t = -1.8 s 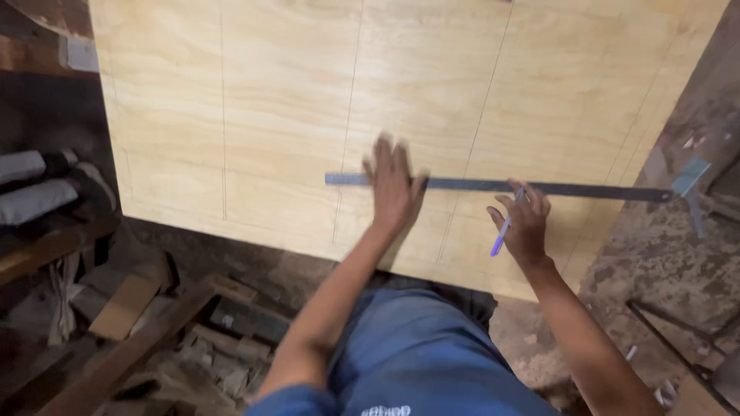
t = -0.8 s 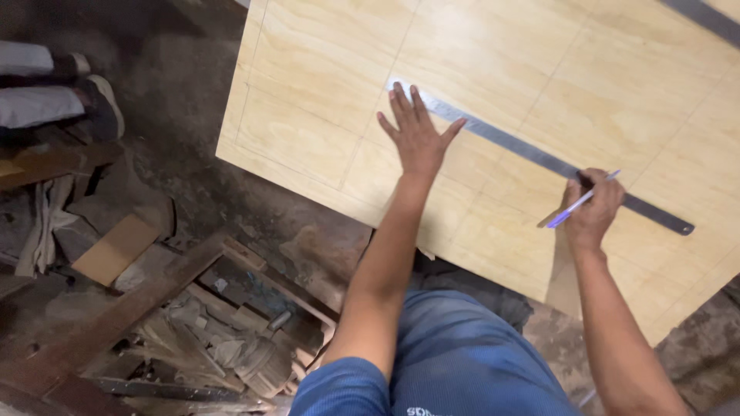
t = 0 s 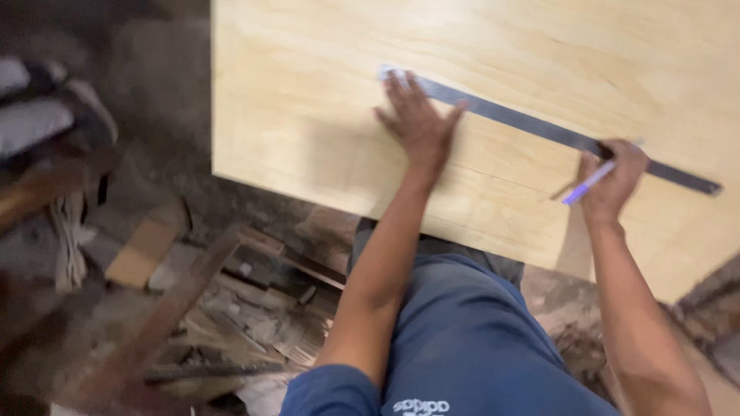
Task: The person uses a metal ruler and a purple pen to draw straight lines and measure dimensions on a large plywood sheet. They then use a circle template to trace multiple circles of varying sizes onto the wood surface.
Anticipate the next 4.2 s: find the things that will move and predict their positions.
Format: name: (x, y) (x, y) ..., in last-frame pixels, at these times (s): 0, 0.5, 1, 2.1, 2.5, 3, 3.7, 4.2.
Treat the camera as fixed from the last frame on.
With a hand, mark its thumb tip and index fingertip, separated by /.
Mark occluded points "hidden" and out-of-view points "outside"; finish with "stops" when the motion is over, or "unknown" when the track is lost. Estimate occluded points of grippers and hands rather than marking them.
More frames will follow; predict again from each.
long steel ruler: (548, 131) (528, 132) (521, 124) (536, 126) (671, 148) (681, 144) (691, 148) (597, 159)
purple pen: (601, 173) (560, 135) (483, 61) (563, 119) (627, 197) (629, 195) (637, 199) (599, 216)
left hand: (461, 104)/(398, 77) (452, 110)/(386, 83) (456, 108)/(391, 83) (475, 114)/(406, 86) (579, 172)/(545, 114) (560, 174)/(529, 116) (564, 174)/(535, 115) (508, 139)/(459, 94)
right hand: (581, 155)/(598, 145) (555, 100)/(550, 80) (449, 42)/(452, 37) (537, 81)/(537, 73) (631, 173)/(666, 159) (635, 168)/(659, 153) (651, 167)/(663, 155) (599, 167)/(599, 154)

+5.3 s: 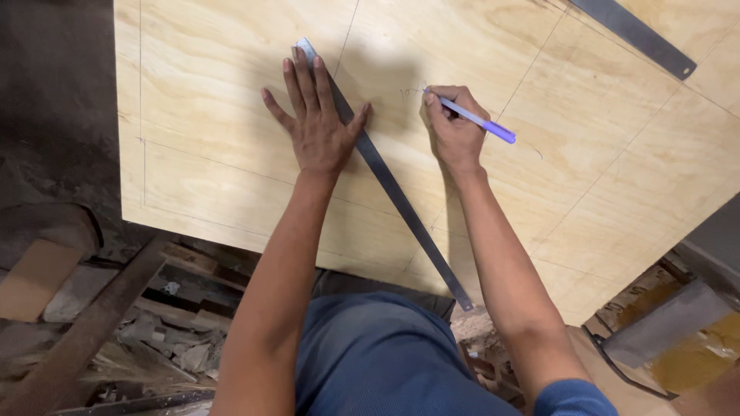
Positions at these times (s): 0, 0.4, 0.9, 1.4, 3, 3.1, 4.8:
long steel ruler: (384, 177) (385, 172) (385, 171) (386, 183) (447, 166) (447, 172) (366, 106)
purple pen: (471, 116) (475, 115) (485, 115) (485, 146) (386, 307) (389, 305) (507, 106)
left hand: (370, 97)/(313, 52) (371, 95)/(314, 49) (369, 100)/(314, 56) (369, 103)/(312, 57) (480, 99)/(516, 43) (479, 103)/(508, 43) outside
right hand: (430, 92)/(432, 91) (439, 86)/(440, 85) (448, 83)/(451, 83) (452, 114)/(453, 112) (388, 283)/(406, 273) (390, 282)/(408, 273) (478, 71)/(477, 67)

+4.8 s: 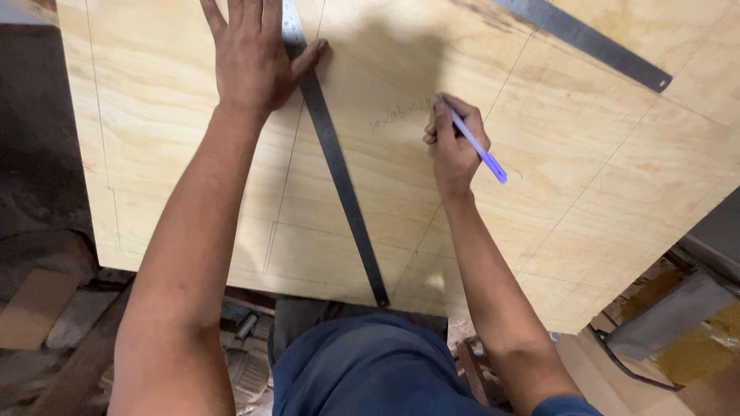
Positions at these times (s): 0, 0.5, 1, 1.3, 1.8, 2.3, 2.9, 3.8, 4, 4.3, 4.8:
long steel ruler: (331, 148) (333, 160) (335, 156) (336, 154) (332, 159) (332, 158) (332, 158) (334, 166) (334, 167) (334, 156) (359, 202)
purple pen: (473, 140) (473, 153) (476, 156) (431, 176) (439, 149) (454, 147) (472, 138) (423, 159) (435, 166) (423, 246) (414, 357)
left hand: (323, 42)/outside (316, 56)/(274, 5) unknown
right hand: (441, 107)/(440, 102) (441, 117)/(440, 112) (436, 130)/(435, 127) (402, 145)/(403, 141) (400, 120)/(400, 116) (418, 118)/(418, 114) (436, 108)/(436, 104) (385, 131)/(386, 127) (393, 142)/(394, 138) (405, 217)/(403, 206) (411, 330)/(433, 322)

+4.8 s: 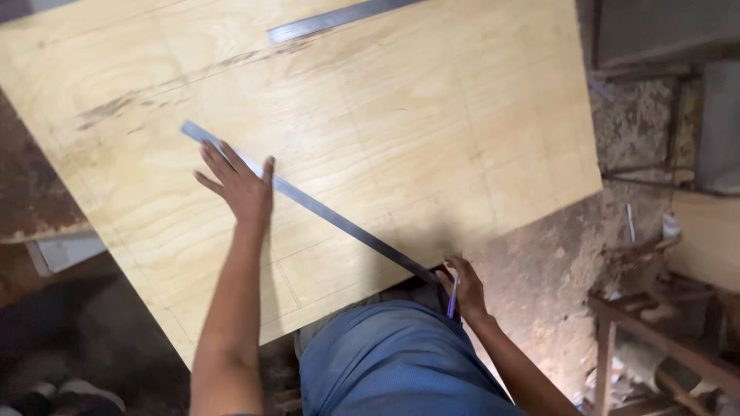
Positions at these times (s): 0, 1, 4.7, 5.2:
long steel ruler: (310, 205) (388, 153) (381, 143) (381, 143)
purple pen: (453, 292) (469, 139) hidden outside
clear plastic circle template: hidden hidden outside (331, 144)
left hand: (274, 160)/(220, 143) (393, 159)/(358, 145) outside (325, 98)/(329, 102)
right hand: (435, 274)/(445, 255) (453, 131)/(450, 111) unknown

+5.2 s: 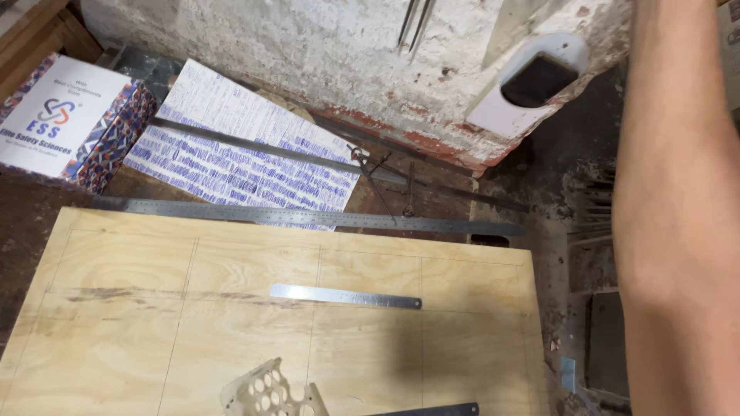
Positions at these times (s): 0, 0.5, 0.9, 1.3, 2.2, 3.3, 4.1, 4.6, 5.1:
purple pen: (551, 251) (452, 303) (411, 324) (420, 353) (138, 342) (203, 307) (197, 306) (196, 305) (139, 291)
short steel ruler: (346, 297) (346, 297) (358, 290) (368, 305) (351, 302) stops
clear plastic circle template: (273, 395) (325, 373) (365, 297) (222, 297) (154, 293) (163, 289) (161, 287) (161, 285) (135, 278)
left hand: (286, 354)/(292, 354) (303, 362)/(310, 355) (296, 272)/(289, 255) (227, 361)/(218, 317) (112, 365)/(87, 317) (91, 305)/(98, 263) stops

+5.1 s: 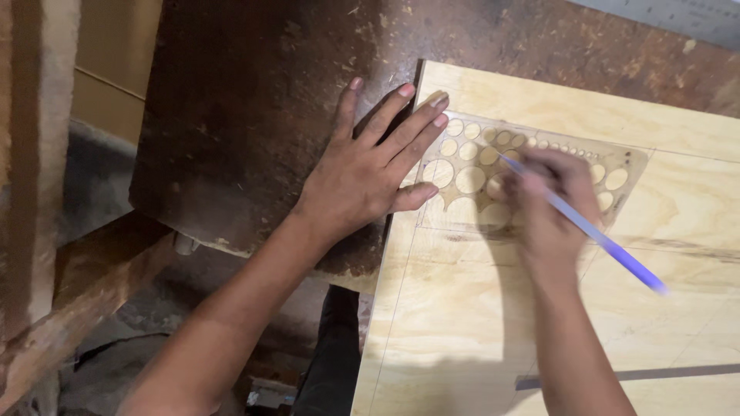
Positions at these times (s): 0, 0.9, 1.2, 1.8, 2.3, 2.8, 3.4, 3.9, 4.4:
purple pen: (584, 224) (538, 174) (708, 286) (676, 305) (684, 302) (684, 304) (666, 256) (675, 227) outside
clear plastic circle template: (532, 176) (527, 178) (569, 207) (647, 234) (652, 227) (652, 229) (672, 225) (673, 224) (663, 221)
left hand: (437, 194)/(440, 118) (435, 196)/(437, 121) (475, 207)/(508, 141) (608, 214)/(640, 140) (601, 209)/(640, 138) (592, 212)/(647, 139) (590, 207)/(649, 134) (594, 210)/(653, 136) (595, 207)/(640, 130)
right hand: (539, 177)/(537, 161) (476, 137)/(486, 136) (697, 229)/(699, 223) (667, 271)/(710, 272) (677, 267)/(712, 268) (677, 268)/(713, 269) (667, 220)/(663, 203) (660, 176)/(659, 171) outside

